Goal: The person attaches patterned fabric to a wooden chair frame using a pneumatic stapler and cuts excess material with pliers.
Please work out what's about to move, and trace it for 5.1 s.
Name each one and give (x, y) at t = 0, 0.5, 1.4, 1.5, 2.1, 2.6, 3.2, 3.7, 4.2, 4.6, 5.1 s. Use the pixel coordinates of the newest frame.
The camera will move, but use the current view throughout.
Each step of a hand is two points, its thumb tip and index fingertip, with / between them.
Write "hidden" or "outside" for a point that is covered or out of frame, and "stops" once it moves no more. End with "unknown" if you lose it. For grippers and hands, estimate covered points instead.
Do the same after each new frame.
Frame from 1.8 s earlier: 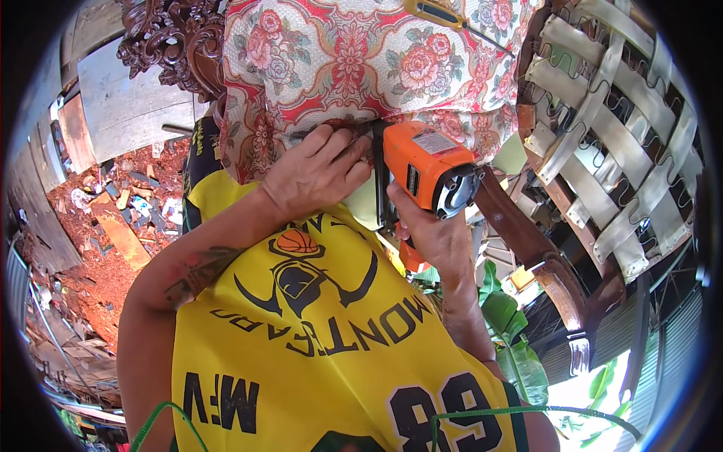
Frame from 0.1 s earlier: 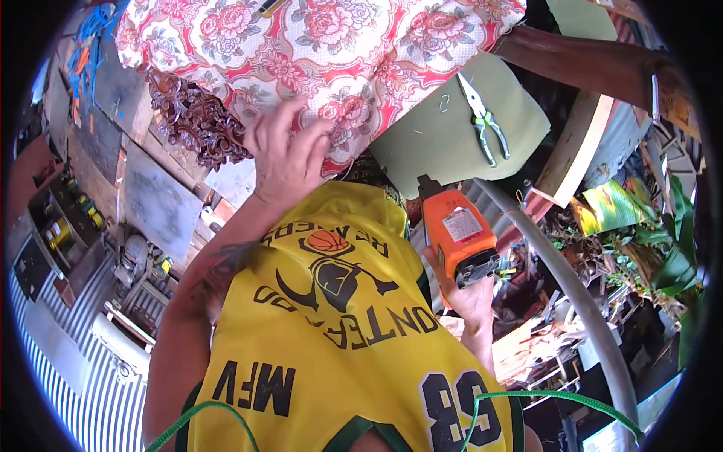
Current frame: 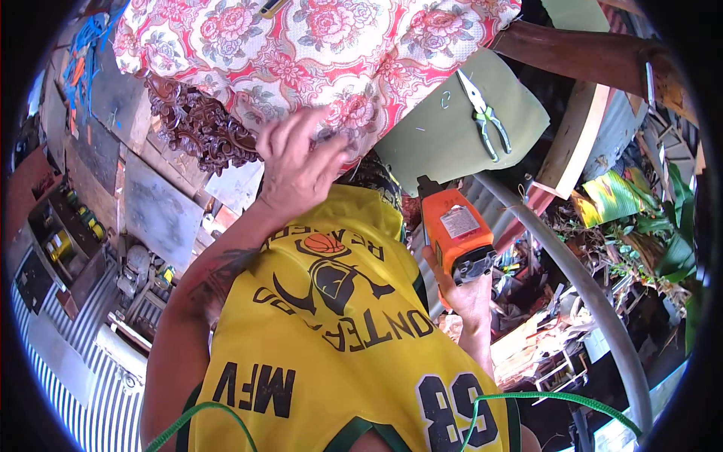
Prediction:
orange pneumatic stapler: (454, 234) (424, 259) outside outside outside outside outside outside (224, 11) stops
yellow and black screwdriver: (273, 6) (273, 6) (273, 6) (273, 6) (273, 6) (273, 6) (273, 6) (273, 6) outside (464, 89) (471, 110)
red air hose: hidden hidden (217, 152) (215, 151) (195, 136) (178, 92) (172, 18) (165, 97) (185, 120) stops
pink floral fabric: (316, 56) (308, 54) (339, 46) stops
left hand: (339, 157)/(342, 134) (314, 177)/(321, 160) (204, 0)/outside outside outside outside unknown
right hand: (427, 260)/(435, 241) (401, 285)/(407, 270) outside outside (474, 104)/(458, 107) (403, 192)/(400, 186) outside (218, 21)/outside outside (455, 107)/(454, 116) (480, 143)/(475, 135)

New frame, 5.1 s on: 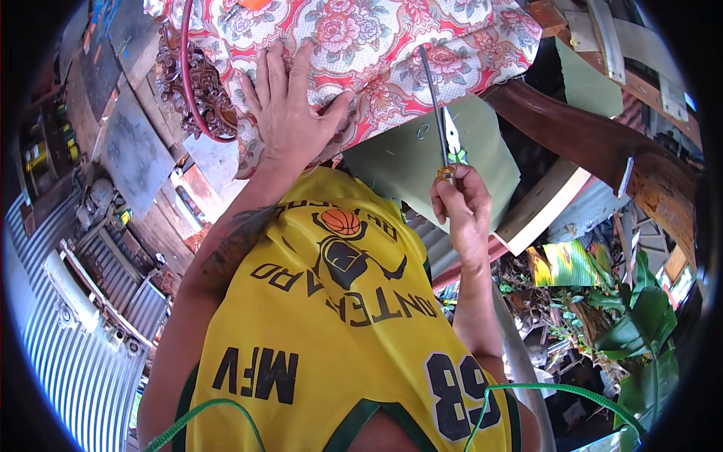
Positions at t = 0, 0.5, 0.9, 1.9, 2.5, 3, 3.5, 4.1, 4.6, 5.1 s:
yellow and black screwdriver: (443, 149) (444, 134) (430, 148) (425, 168) (439, 158) (443, 161) (410, 102) (404, 49) (398, 7) (398, 7)
pink floral fabric: (350, 54) (350, 54) (350, 54) (361, 69) (310, 34) stops
left hand: (349, 96)/(308, 44) (338, 101)/(302, 52) (326, 120)/(262, 81) (352, 143)/(346, 112) (359, 147)/(344, 107) (360, 148)/(346, 109) (358, 157)/(349, 106) (349, 151)/(355, 111) (350, 147)/(357, 114) (344, 146)/(353, 116)
right hand: (441, 182)/(439, 173) (445, 161)/(440, 164) (438, 172)/(435, 172) (437, 194)/(440, 194) (448, 184)/(448, 184) (454, 185)/(454, 186) (397, 105)/(411, 120) outside (472, 53)/(472, 56) (381, 135)/(384, 105)

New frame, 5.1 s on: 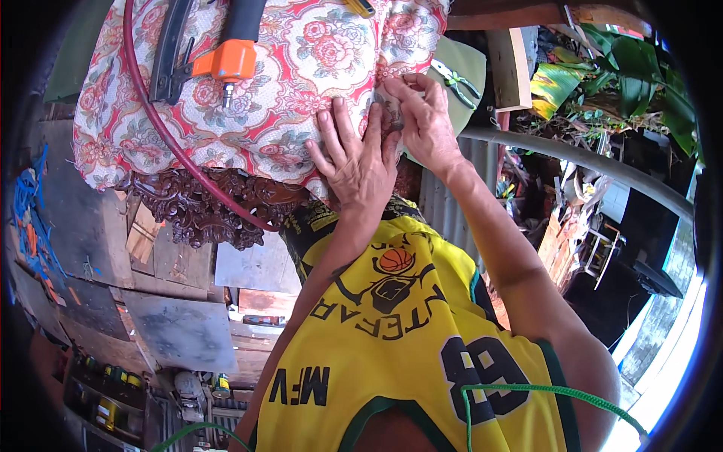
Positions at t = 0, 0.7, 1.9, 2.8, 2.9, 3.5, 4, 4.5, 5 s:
pink floral fabric: (271, 90) (271, 90) (276, 93) (277, 92) (274, 92) (273, 96) (280, 103) (283, 101) (291, 98)
left hand: (392, 134)/(376, 110) (384, 131)/(369, 108) (343, 109)/(336, 80) (340, 86)/(338, 42) (343, 92)/(347, 53) (348, 109)/(361, 71) (338, 129)/(335, 90) (341, 129)/(329, 88) (346, 129)/(329, 86)
right hand: (409, 105)/(394, 83) (427, 93)/(420, 83) (387, 101)/(376, 116) (390, 101)/(372, 107) (389, 101)/(370, 108) (394, 101)/(373, 109) (373, 107)/(388, 99) stops

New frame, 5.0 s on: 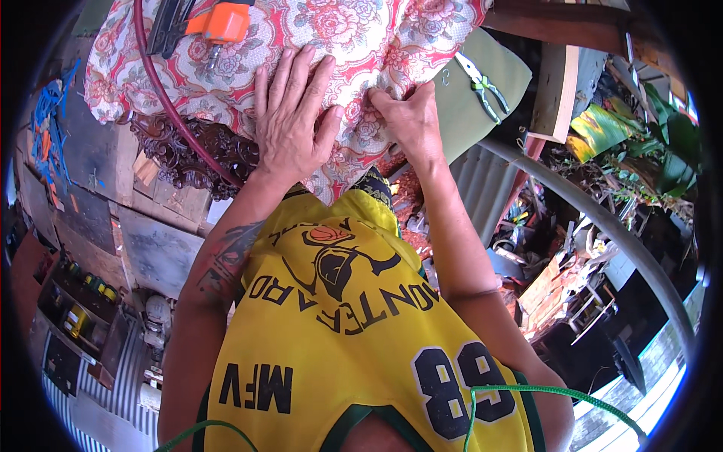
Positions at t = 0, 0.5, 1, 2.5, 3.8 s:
pink floral fabric: (299, 62) (315, 58) (331, 48) (353, 60) (353, 66)
left hand: (336, 107)/(327, 58) (371, 112)/(298, 69) (362, 111)/(266, 109) (358, 140)/(355, 109) (335, 144)/(280, 122)
right hand: (377, 91)/(403, 83) (376, 92)/(378, 82) (377, 97)/(376, 86) (390, 91)/(385, 94) (393, 91)/(379, 95)

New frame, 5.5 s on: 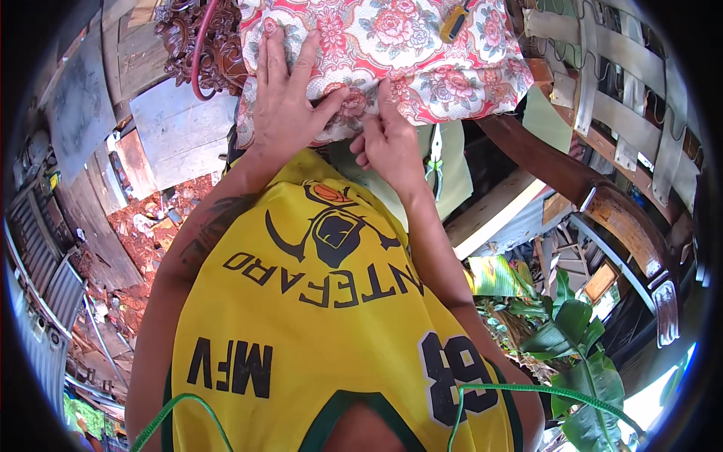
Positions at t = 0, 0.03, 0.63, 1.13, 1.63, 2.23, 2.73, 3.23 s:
yellow and black screwdriver: (460, 16) (460, 16) (460, 16) (468, 12) (395, 183) (382, 183) (381, 167) (358, 183)
pink floral fabric: (378, 59) (379, 59) (379, 55) (375, 48) (375, 48) (354, 61) (347, 50) (347, 50)
left hand: (346, 92)/(323, 34) (345, 93)/(323, 35) (349, 95)/(323, 33) (345, 101)/(324, 34) (328, 141)/(327, 116) (347, 115)/(367, 166) (352, 125)/(376, 169) (367, 137)/(367, 154)
right hand: (371, 119)/(387, 84) (369, 121)/(385, 87) (367, 118)/(385, 82) (457, 7)/(475, 13) (408, 197)/(394, 196) (382, 204)/(385, 180) (386, 200)/(387, 165) (345, 209)/(369, 173)

